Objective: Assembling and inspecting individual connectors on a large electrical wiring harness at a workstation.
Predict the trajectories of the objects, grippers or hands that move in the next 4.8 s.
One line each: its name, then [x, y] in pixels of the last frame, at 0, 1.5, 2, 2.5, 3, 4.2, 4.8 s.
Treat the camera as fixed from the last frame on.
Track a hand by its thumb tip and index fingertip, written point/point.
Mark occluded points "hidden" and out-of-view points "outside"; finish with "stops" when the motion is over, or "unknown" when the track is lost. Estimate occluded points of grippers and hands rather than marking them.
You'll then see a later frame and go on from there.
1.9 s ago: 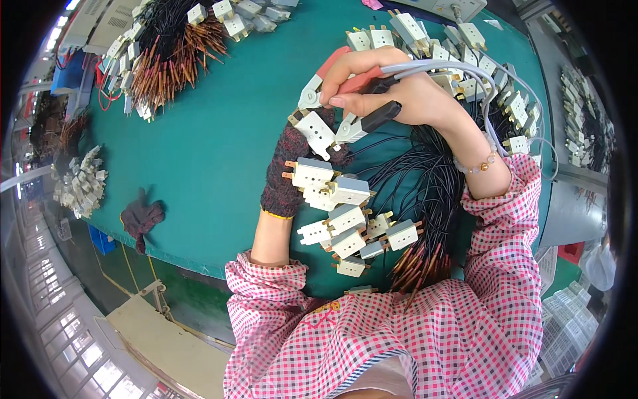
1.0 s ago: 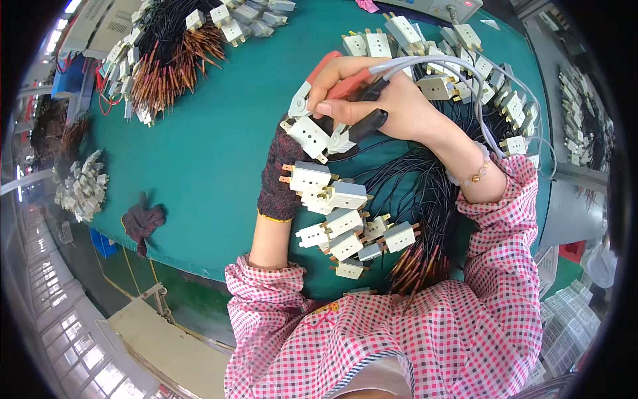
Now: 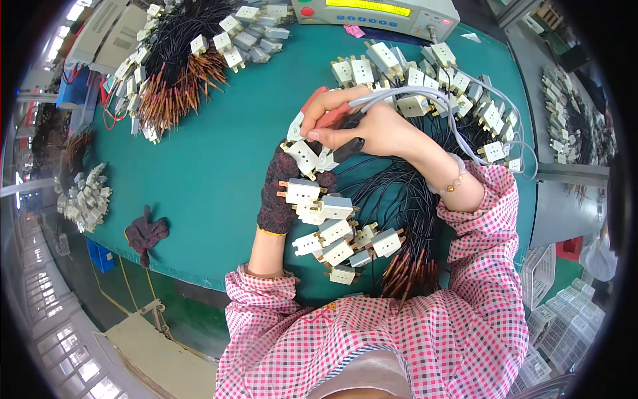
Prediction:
red and black test clips: [327, 128] [330, 124] [330, 117] [339, 93] [341, 92] [344, 90] [347, 87]
white thermostat connector: [303, 157] [305, 154] [328, 217] [312, 162] [316, 203] [316, 196] [316, 196]
left hand: [278, 151]/[300, 138] [285, 151]/[312, 136] [312, 214]/[322, 197] [301, 128]/[277, 121] [306, 188]/[324, 171] [301, 150]/[301, 123] [315, 136]/[283, 135]
right hand: [316, 142]/[310, 134] [320, 131]/[317, 123] [329, 128]/[319, 121] [323, 102]/[322, 93] [325, 100]/[323, 92] [330, 86]/[330, 80] [333, 83]/[332, 76]

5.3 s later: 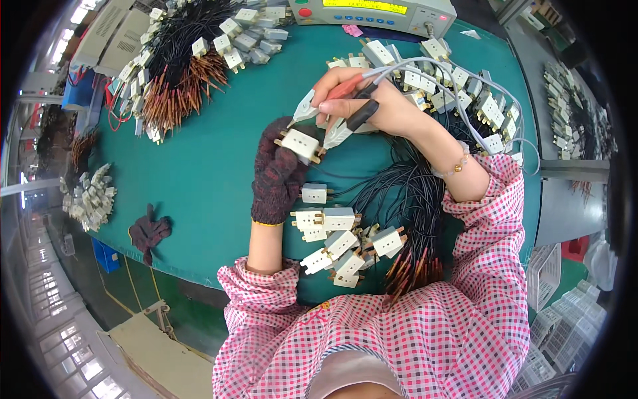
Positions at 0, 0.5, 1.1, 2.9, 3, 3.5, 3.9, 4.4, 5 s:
red and black test clips: [337, 107] [334, 120] [333, 124] [338, 116] [339, 113] [338, 126] [334, 129] [335, 128] [364, 97]
white thermostat connector: [300, 145] [307, 157] [315, 161] [316, 163] [316, 163] [319, 168] [315, 168] [316, 170] [282, 146]
left hand: [285, 152]/[283, 122] [294, 165]/[294, 133] [308, 163]/[301, 129] [304, 170]/[304, 134] [305, 171]/[305, 134] [308, 173]/[308, 138] [305, 174]/[305, 139] [307, 178]/[307, 141] [303, 152]/[298, 130]
right hand: [322, 110]/[319, 106] [322, 127]/[314, 122] [316, 133]/[316, 131] [316, 118]/[318, 119] [317, 118]/[319, 119] [317, 130]/[316, 129] [317, 137]/[314, 132] [319, 134]/[316, 133] [337, 106]/[335, 101]

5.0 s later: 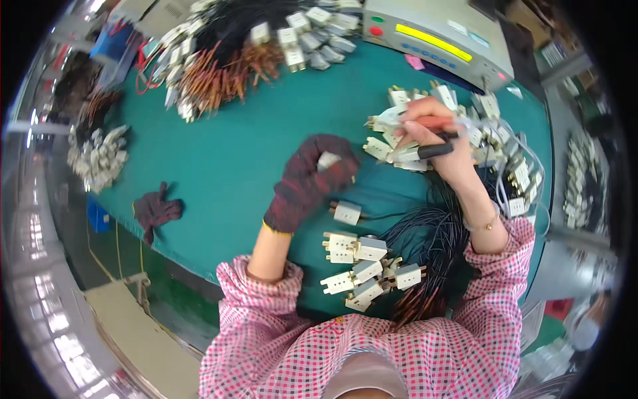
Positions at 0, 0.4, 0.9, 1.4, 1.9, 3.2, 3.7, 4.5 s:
red and black test clips: [424, 137] [408, 141] [420, 141] [405, 154] [453, 144] [406, 166] [395, 165] [449, 134]
white thermostat connector: [329, 161] [328, 151] [110, 309] [220, 322] hidden hidden hidden hidden
white thermostat connector: hidden hidden hidden hidden hidden [371, 184] [365, 182] [360, 220]
left hand: [350, 172]/[347, 148] [332, 149]/[326, 137] [111, 307]/[109, 292] [221, 320]/[213, 321] [201, 235]/[193, 235] [364, 198]/[375, 166] [353, 184]/[367, 157] [366, 174]/[382, 188]
right hand: [396, 137]/[395, 132] [396, 136]/[395, 127] [403, 130]/[403, 125] [392, 164]/[391, 155] [438, 141]/[438, 125] [397, 177]/[387, 161] [384, 183]/[379, 172] [439, 129]/[430, 116]

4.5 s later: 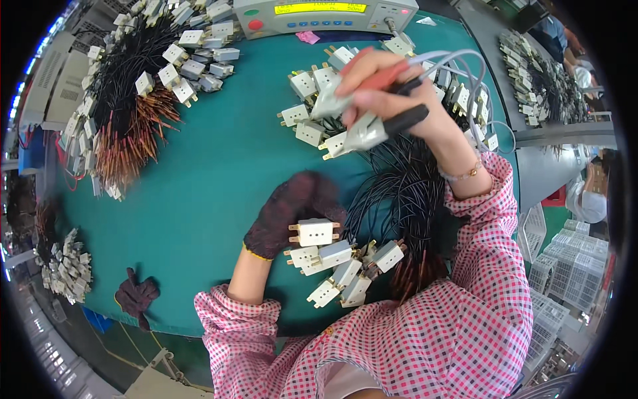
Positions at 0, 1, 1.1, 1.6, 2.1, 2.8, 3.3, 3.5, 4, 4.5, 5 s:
red and black test clips: [371, 102] [366, 141] [364, 150] [360, 151] [354, 160] [368, 97] [362, 92] [362, 93] [357, 122] [347, 141] [344, 152]
white thermostat connector: [315, 232] [307, 218] stops
white thermostat connector: [337, 146] [339, 182] [340, 183] [338, 182] [336, 187] [329, 217] stops
white thermostat connector: [310, 133] [310, 133] [310, 133] [310, 133] [310, 133] [310, 134] [315, 124] [317, 138] [311, 167] [317, 165] [325, 176]
left hand: [303, 179]/[328, 182] [330, 199]/[330, 155] [333, 194]/[326, 153] [331, 198]/[326, 158] [329, 190]/[320, 152] [315, 160]/[293, 127] [334, 163]/[305, 126] [322, 163]/[296, 123] [313, 179]/[309, 133] [316, 185]/[318, 145] [322, 192]/[318, 152]
right hand: [358, 102]/[341, 92] [360, 164]/[344, 149] [361, 175]/[343, 161] [361, 171]/[343, 162] [352, 184]/[338, 173] [356, 94]/[346, 84] [352, 91]/[343, 84] [349, 92]/[340, 85] [348, 133]/[334, 119] [352, 160]/[334, 145] [348, 169]/[333, 155]

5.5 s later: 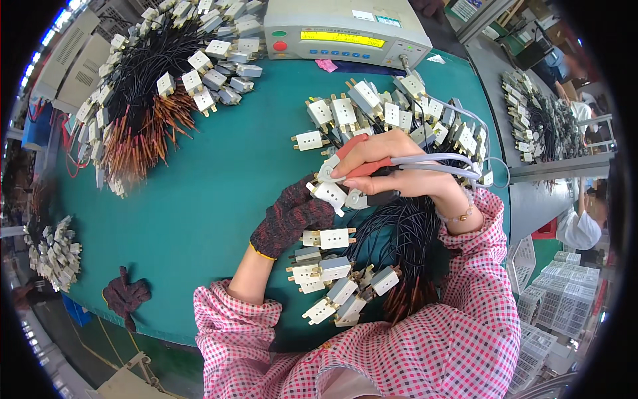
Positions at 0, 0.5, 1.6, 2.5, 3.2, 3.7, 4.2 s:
red and black test clips: [354, 175] [348, 182] [383, 110] [330, 162] [328, 162] [341, 157] [367, 120]
white thermostat connector: [330, 196] [329, 201] [314, 224] stops
white thermostat connector: hidden hidden [307, 119] [303, 175] [302, 175] [292, 202] [302, 240]
left hand: [327, 215]/[328, 178] [328, 211]/[324, 169] [309, 129]/[297, 106] [297, 186]/[298, 159] [298, 184]/[300, 157] [244, 154]/[299, 150] [316, 155]/[304, 119]
right hand: [353, 192]/[342, 177] [347, 200]/[337, 185] [375, 96]/[362, 92] [325, 177]/[311, 163] [323, 175]/[312, 162] [331, 160]/[322, 151] [359, 111]/[353, 99]

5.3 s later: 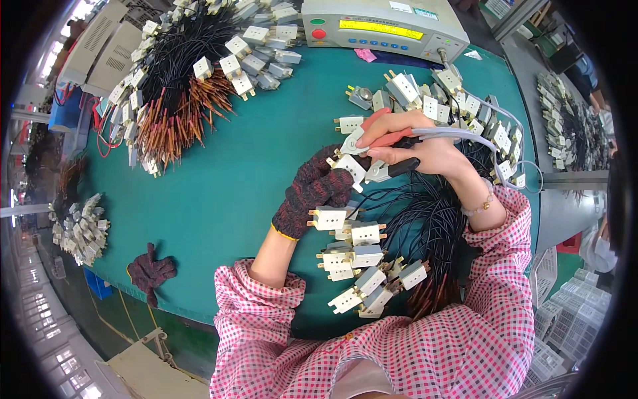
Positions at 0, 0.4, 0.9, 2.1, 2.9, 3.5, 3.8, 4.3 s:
red and black test clips: [379, 147] [376, 154] [416, 94] [394, 137] [386, 144] [377, 150] [374, 154] [387, 138]
white thermostat connector: [349, 170] [351, 175] [350, 227] [352, 214] stops
white thermostat connector: hidden hidden [392, 139] [365, 163] [359, 166] [358, 168] [361, 172] [358, 167]
left hand: [344, 175]/[347, 148] [349, 185]/[346, 146] [344, 211]/[371, 178] [359, 172]/[361, 145] [362, 169]/[356, 142] [368, 176]/[355, 145] [367, 174]/[353, 144] [364, 169]/[351, 131]
right hand: [372, 160]/[362, 147] [368, 170]/[360, 156] [415, 79]/[401, 71] [382, 153]/[375, 140] [379, 159]/[369, 148] [374, 166]/[364, 157] [372, 171]/[364, 161] [378, 150]/[371, 140]

